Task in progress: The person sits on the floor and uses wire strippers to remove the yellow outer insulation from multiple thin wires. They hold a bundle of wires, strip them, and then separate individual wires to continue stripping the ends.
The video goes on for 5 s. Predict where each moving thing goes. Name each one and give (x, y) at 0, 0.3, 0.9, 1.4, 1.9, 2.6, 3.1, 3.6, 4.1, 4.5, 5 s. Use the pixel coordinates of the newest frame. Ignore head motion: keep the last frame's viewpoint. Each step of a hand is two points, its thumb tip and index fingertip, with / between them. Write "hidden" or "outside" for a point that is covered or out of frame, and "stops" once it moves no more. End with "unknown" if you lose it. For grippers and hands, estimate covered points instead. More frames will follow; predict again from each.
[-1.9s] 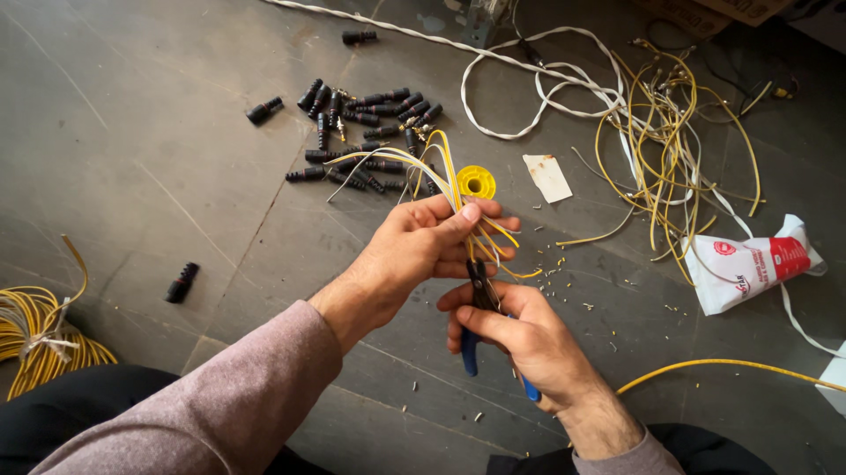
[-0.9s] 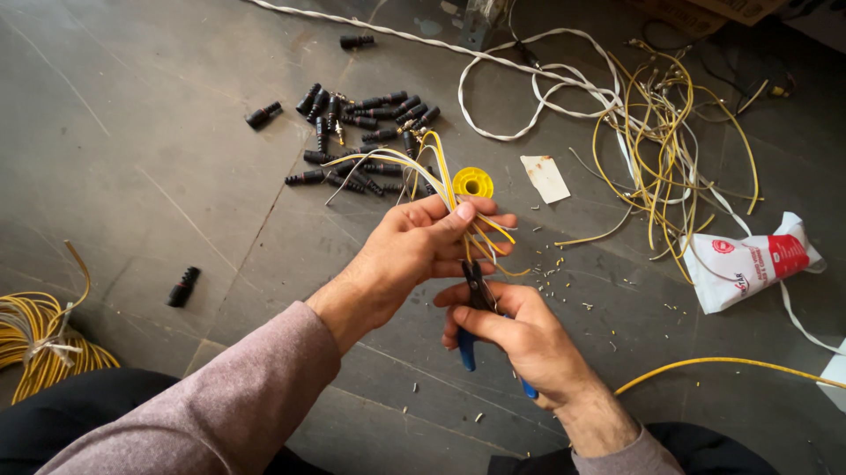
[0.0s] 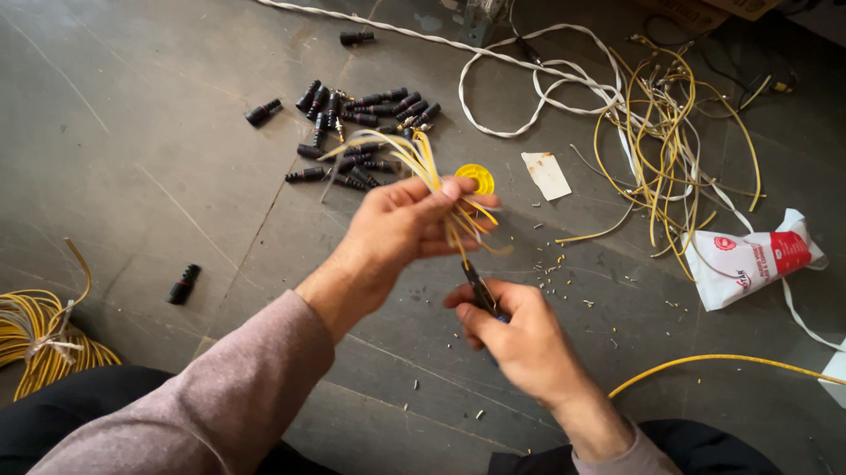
bundle of short yellow and white wires: (431, 178) (415, 167) (410, 162) (421, 165) (423, 169) (422, 167) (433, 173) (438, 178) stops
left hand: (451, 184)/(476, 187) (433, 167)/(454, 166) (424, 158)/(446, 158) (437, 170)/(461, 171) (440, 175)/(463, 175) (438, 174)/(460, 171) (449, 184)/(473, 181) (455, 191)/(476, 185) (455, 191)/(472, 188) (453, 186)/(474, 180) (457, 192)/(476, 184)
right hand: (457, 310)/(446, 309) (478, 296)/(479, 283) (455, 312)/(443, 296) (456, 312)/(440, 291) (458, 310)/(442, 289) (460, 307)/(447, 296) (461, 311)/(445, 299) (460, 312)/(446, 292) (462, 309)/(451, 304) (467, 302)/(457, 299) (461, 309)/(450, 300)

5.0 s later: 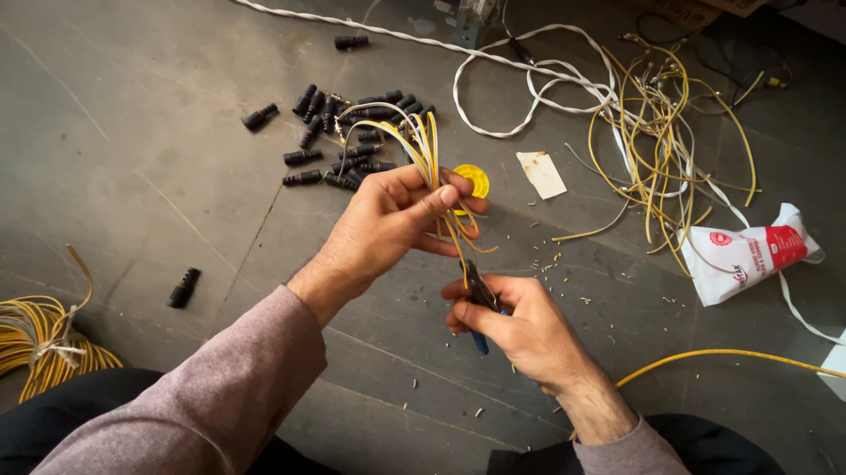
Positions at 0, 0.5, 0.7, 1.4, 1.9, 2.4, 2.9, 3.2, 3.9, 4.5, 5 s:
bundle of short yellow and white wires: (431, 179) (432, 181) (434, 184) (430, 186) (433, 178) (431, 180) (425, 176) (419, 185) (435, 203) stops
left hand: (450, 191)/(470, 183) (452, 198)/(470, 195) (451, 200)/(468, 196) (450, 201)/(466, 199) (452, 192)/(474, 186) (450, 191)/(471, 186) (444, 186)/(464, 183) (441, 190)/(459, 187) (455, 212)/(475, 210) (460, 210)/(477, 215) (460, 206)/(478, 210)

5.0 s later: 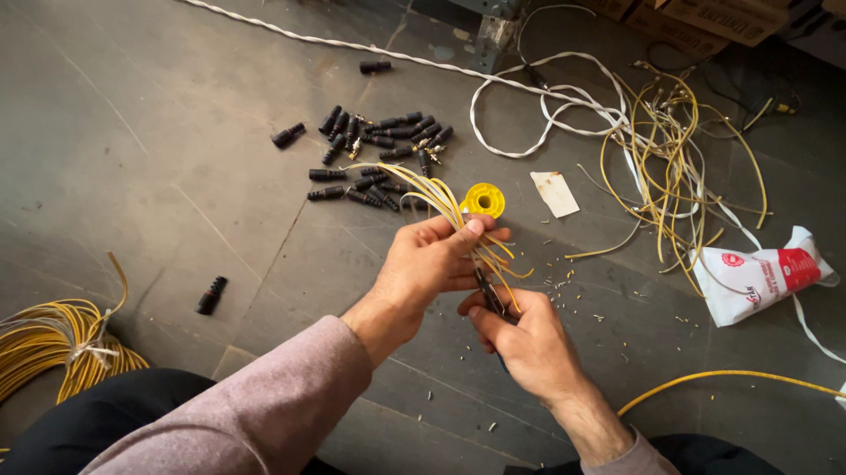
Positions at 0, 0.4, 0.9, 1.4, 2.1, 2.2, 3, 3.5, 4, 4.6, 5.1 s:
blue-handled wire strippers: (497, 307) (493, 312) (493, 312) (492, 312) (496, 313) (495, 313) (490, 318) (556, 311) (601, 332) (573, 335) (581, 324)
bundle of short yellow and white wires: (453, 215) (434, 191) (438, 194) (438, 194) (442, 197) (444, 197) (445, 199) (354, 240) (367, 291) (355, 278) (355, 278)
left hand: (476, 222)/(493, 226) (455, 197)/(472, 194) (458, 200)/(476, 200) (458, 202)/(477, 200) (462, 204)/(480, 203) (464, 204)/(483, 203) (466, 207)/(484, 208) (386, 238)/(395, 227) (400, 303)/(377, 289) (453, 330)/(453, 327) (463, 218)/(453, 217)
right hand: (472, 313)/(464, 318) (469, 318)/(459, 316) (468, 317)/(457, 311) (467, 315)/(456, 310) (472, 319)/(461, 322) (469, 319)/(458, 319) (470, 328)/(465, 325) (538, 320)/(544, 316) (576, 342)/(580, 342) (550, 340)/(553, 339) (554, 320)/(540, 305)

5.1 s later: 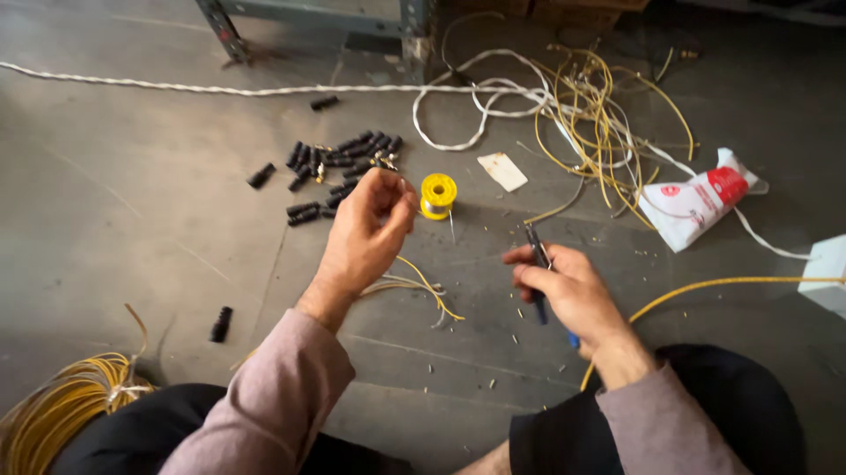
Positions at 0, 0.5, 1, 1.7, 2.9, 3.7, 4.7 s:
blue-handled wire strippers: (545, 269) (471, 258) (478, 249) (482, 247) (524, 255) (543, 220) (491, 249)
short yellow and white twin wire: (403, 198) (421, 210) (437, 212) (442, 222) (461, 235) (474, 226) (457, 227)
left hand: (413, 193)/(407, 195) (425, 190)/(433, 194) (453, 215)/(455, 202) (453, 212)/(454, 196) (452, 217)/(452, 193) (464, 224)/(477, 233) (465, 225)/(470, 220)
right hand: (520, 271)/(507, 262) (450, 266)/(434, 252) (457, 253)/(442, 232) (460, 249)/(443, 231) (496, 243)/(501, 231) (512, 210)/(507, 209) (463, 251)/(453, 236)

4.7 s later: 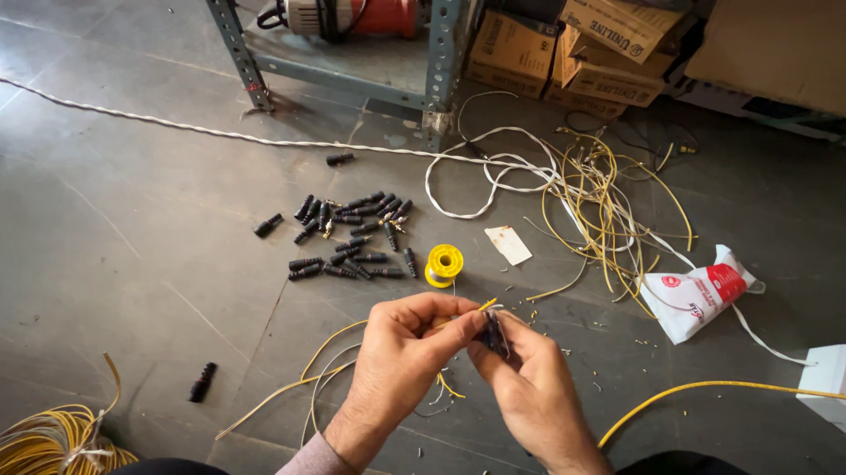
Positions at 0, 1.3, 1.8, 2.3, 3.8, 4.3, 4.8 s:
blue-handled wire strippers: (498, 346) (492, 348) (498, 358) (487, 351) (490, 357) (478, 377) (594, 355)
short yellow and white twin wire: (465, 321) (456, 316) (450, 312) (446, 313) (434, 313) (426, 321) (555, 336)
left hand: (475, 321)/(480, 314) (474, 321)/(473, 315) (455, 311)/(455, 298) (469, 312)/(470, 305) (455, 309)/(453, 299) (421, 281)/(432, 282) (366, 222)/(298, 166)
right hand: (470, 346)/(460, 328) (469, 341)/(457, 343) (477, 337)/(461, 330) (461, 333)/(445, 327) (467, 335)/(449, 326) (444, 378)/(431, 372) (573, 358)/(583, 347)

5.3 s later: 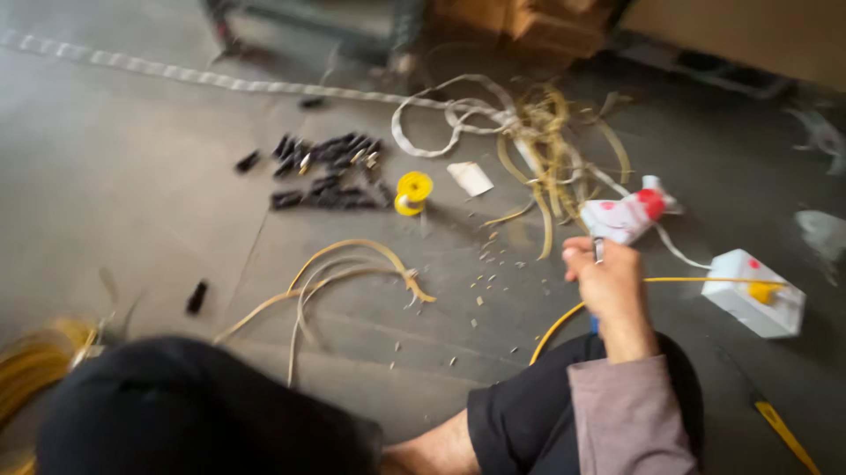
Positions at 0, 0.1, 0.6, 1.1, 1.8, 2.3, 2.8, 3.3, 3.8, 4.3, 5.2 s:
blue-handled wire strippers: (598, 264) (594, 276) (620, 387) (535, 298) (447, 288) (476, 242) (491, 239) (455, 253) (456, 256) (453, 259) (481, 255)
short yellow and white twin wire: hidden hidden hidden hidden (383, 234) (433, 233) (442, 229) (433, 225) (435, 228) (434, 230) (407, 235)
left hand: (291, 134)/(208, 18) (280, 127)/(193, 1) (282, 41)/outside outside (406, 230)/(410, 179) (431, 236)/(427, 202) (435, 232)/(438, 233) (435, 230)/(440, 227) (438, 235)/(441, 229) (438, 235)/(440, 228) (443, 229)/(445, 204)
right hand: (567, 254)/(566, 247) (565, 267)/(562, 260) (588, 384)/(584, 377) (509, 289)/(506, 283) (432, 286)/(443, 286) (451, 235)/(449, 247) (463, 228)/(456, 236) (432, 244)/(422, 245) (434, 244)/(429, 258) (434, 247)/(426, 259) (451, 235)/(456, 231)

